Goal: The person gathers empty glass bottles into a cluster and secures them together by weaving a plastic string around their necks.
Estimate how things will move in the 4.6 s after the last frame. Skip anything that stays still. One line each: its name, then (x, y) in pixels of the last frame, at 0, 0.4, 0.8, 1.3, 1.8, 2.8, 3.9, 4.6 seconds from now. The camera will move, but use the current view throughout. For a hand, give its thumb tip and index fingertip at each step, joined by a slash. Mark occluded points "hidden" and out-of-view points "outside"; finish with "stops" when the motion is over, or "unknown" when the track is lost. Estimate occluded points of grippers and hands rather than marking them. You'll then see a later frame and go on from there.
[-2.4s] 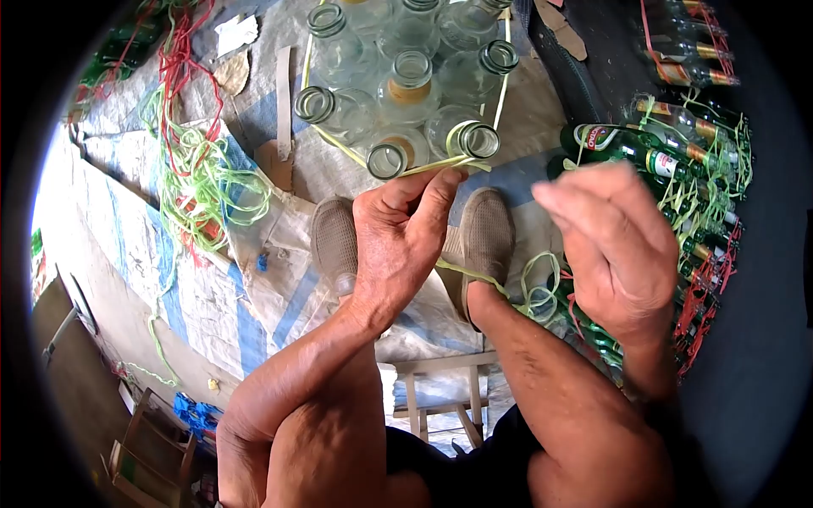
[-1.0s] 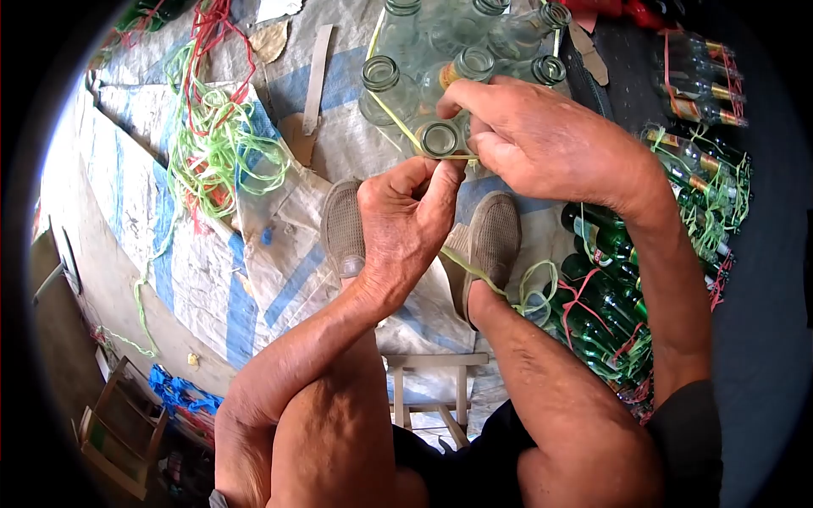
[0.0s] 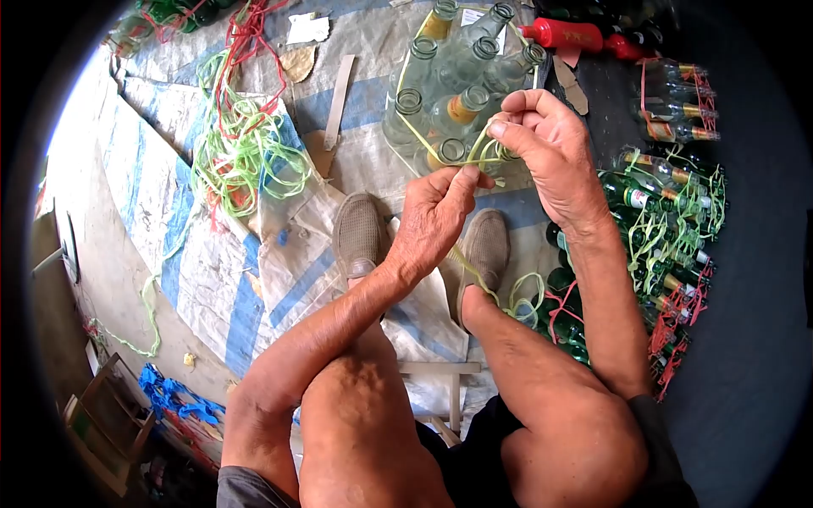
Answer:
yellow-green plastic string: (475, 155) (481, 150) (483, 147) (481, 150) (480, 150) (476, 153) (461, 159) (454, 164)
left hand: (476, 166)/(491, 186) (481, 164)/(496, 188) (484, 164)/(498, 187) (482, 167)/(497, 191) (480, 167)/(497, 192) (481, 163)/(498, 190) (459, 174)/(472, 196) (446, 181)/(448, 191)
right hand: (494, 123)/(499, 108) (516, 112)/(525, 98) (512, 118)/(523, 95) (509, 125)/(505, 89) (505, 110)/(486, 77) (482, 109)/(466, 76) (487, 101)/(475, 73) (490, 154)/(475, 85)

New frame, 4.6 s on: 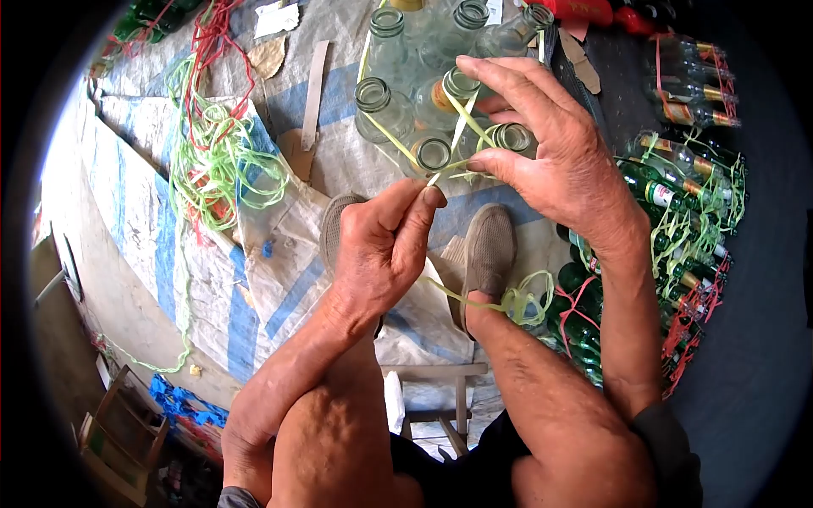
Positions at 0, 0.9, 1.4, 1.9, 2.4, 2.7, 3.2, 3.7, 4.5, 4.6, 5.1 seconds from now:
yellow-green plastic string: (442, 170) (459, 152) (461, 142) (452, 145) (452, 142) (451, 144) (404, 151) (405, 148) (401, 141) stops
left hand: (432, 193)/(437, 204) (426, 161)/(423, 158) (423, 119)/(414, 122) (402, 139)/(401, 138) (398, 151)/(394, 144) (396, 154)/(395, 147) (387, 158)/(384, 154) (391, 154)/(391, 153) (387, 134)/(389, 143) (391, 132)/(392, 147) (401, 123)/(399, 153)
right hand: (489, 154)/(462, 66) (489, 149)/(469, 68) (480, 147)/(471, 70) (476, 144)/(468, 71) (471, 148)/(466, 66) (474, 144)/(471, 72) (491, 146)/(488, 66) (538, 59)/(505, 39) (438, 117)/(411, 111) (429, 117)/(405, 114) (433, 112)/(420, 105)

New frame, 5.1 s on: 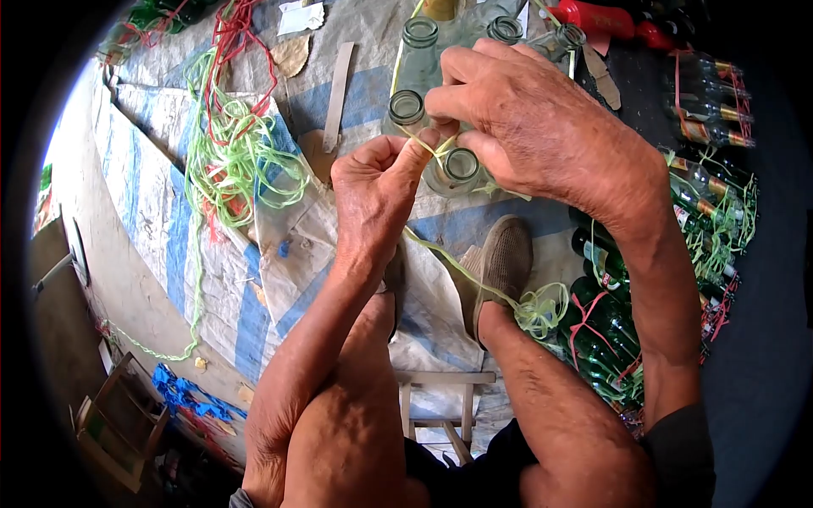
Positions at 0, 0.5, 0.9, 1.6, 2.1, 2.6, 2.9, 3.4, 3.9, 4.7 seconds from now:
yellow-green plastic string: (437, 152) (441, 150) (453, 144) (469, 139) (464, 138) (460, 142) (451, 145) (445, 139) (457, 137) (440, 135)
left hand: (432, 134)/(427, 163) (433, 139)/(430, 160) (439, 143)/(439, 156) (443, 149)/(443, 153) (445, 148)/(445, 152) (446, 154)/(442, 154) (425, 154)/(421, 153) (407, 146)/(402, 117) (417, 124)/(429, 107) (439, 87)/(425, 82)
right hand: (466, 127)/(453, 118) (485, 125)/(490, 116) (486, 96)/(501, 88) (551, 100)/(557, 91) (523, 76)/(532, 65) (527, 77)/(528, 79) (525, 77)/(526, 64) (530, 171)/(527, 144) (535, 166)/(531, 144) (535, 169)/(527, 152)

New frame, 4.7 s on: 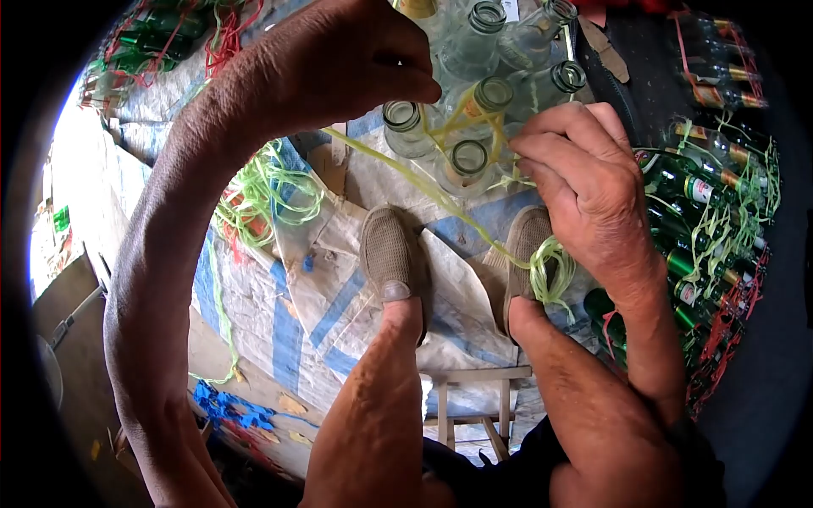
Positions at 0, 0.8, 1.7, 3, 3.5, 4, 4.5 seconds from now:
cluster of clear glass bottles: (478, 79) (478, 79) (478, 79) (478, 79) (484, 73) (501, 84) (497, 112)
yellow-green plastic string: (432, 140) (440, 143) (471, 208) (442, 155) (446, 152) (484, 218) (505, 213)
left hand: (420, 90)/(407, 86) (397, 83)/(388, 74) (369, 91)/(380, 79) (381, 91)/(392, 103) (386, 98)/(399, 111) (450, 153)/(457, 164) (492, 209)/(495, 201)
right hand: (539, 161)/(526, 144) (541, 165)/(530, 140) (540, 286)/(552, 247) (589, 264)/(603, 228) (539, 158)/(552, 130) (584, 145)/(587, 116) (600, 140)/(584, 98)

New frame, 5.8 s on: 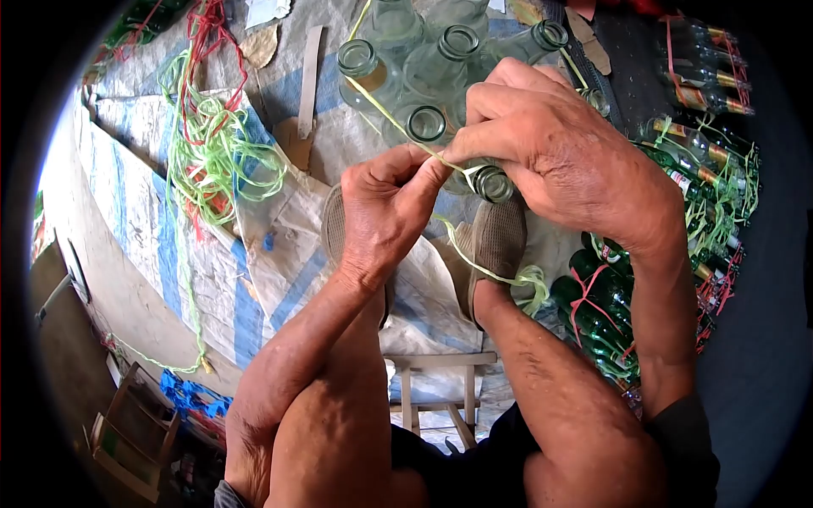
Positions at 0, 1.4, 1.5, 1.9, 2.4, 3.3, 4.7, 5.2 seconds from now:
yellow-green plastic string: (457, 170) (476, 161) (478, 160) (477, 158) (473, 156) (455, 168) (461, 146) (446, 151)
left hand: (451, 158)/(442, 170) (463, 159)/(460, 156) (462, 158)/(461, 155) (460, 157)/(462, 152) (460, 162)/(466, 152) (425, 163)/(425, 159) (414, 116)/(433, 105) (452, 74)/(436, 71)
right hand: (508, 152)/(463, 153) (567, 128)/(580, 117) (571, 122)/(580, 108) (570, 97)/(571, 87) (536, 74)/(539, 64) (479, 186)/(503, 88) (475, 162)/(503, 102) (478, 161)/(496, 99)

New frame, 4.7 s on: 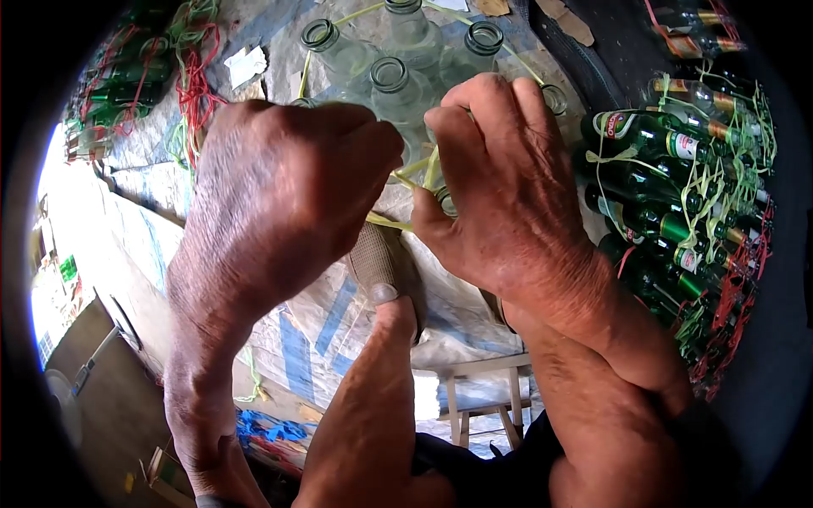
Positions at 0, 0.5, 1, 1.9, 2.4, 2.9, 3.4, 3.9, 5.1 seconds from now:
cluster of clear glass bottles: (417, 94) (417, 94) (417, 94) (403, 115) (398, 110) (372, 114) (336, 125) stops
yellow-green plastic string: (409, 180) (406, 184) (405, 186) (387, 244) (385, 253) (352, 173) (351, 166) (353, 160) (353, 147)
left hand: (359, 166)/(370, 152) (389, 110)/(377, 110) (351, 127)/(348, 126) (344, 165)/(335, 167) (345, 168)/(333, 165) (341, 186)/(343, 180) (353, 168)/(355, 168) (352, 140)/(359, 161) (351, 140)/(364, 152)
right hand: (439, 186)/(441, 124) (444, 183)/(438, 121) (447, 190)/(424, 151) (438, 210)/(411, 180) (450, 198)/(407, 175) (445, 201)/(405, 164) (386, 134)/(337, 144) (391, 127)/(343, 144) (413, 91)/(407, 84)

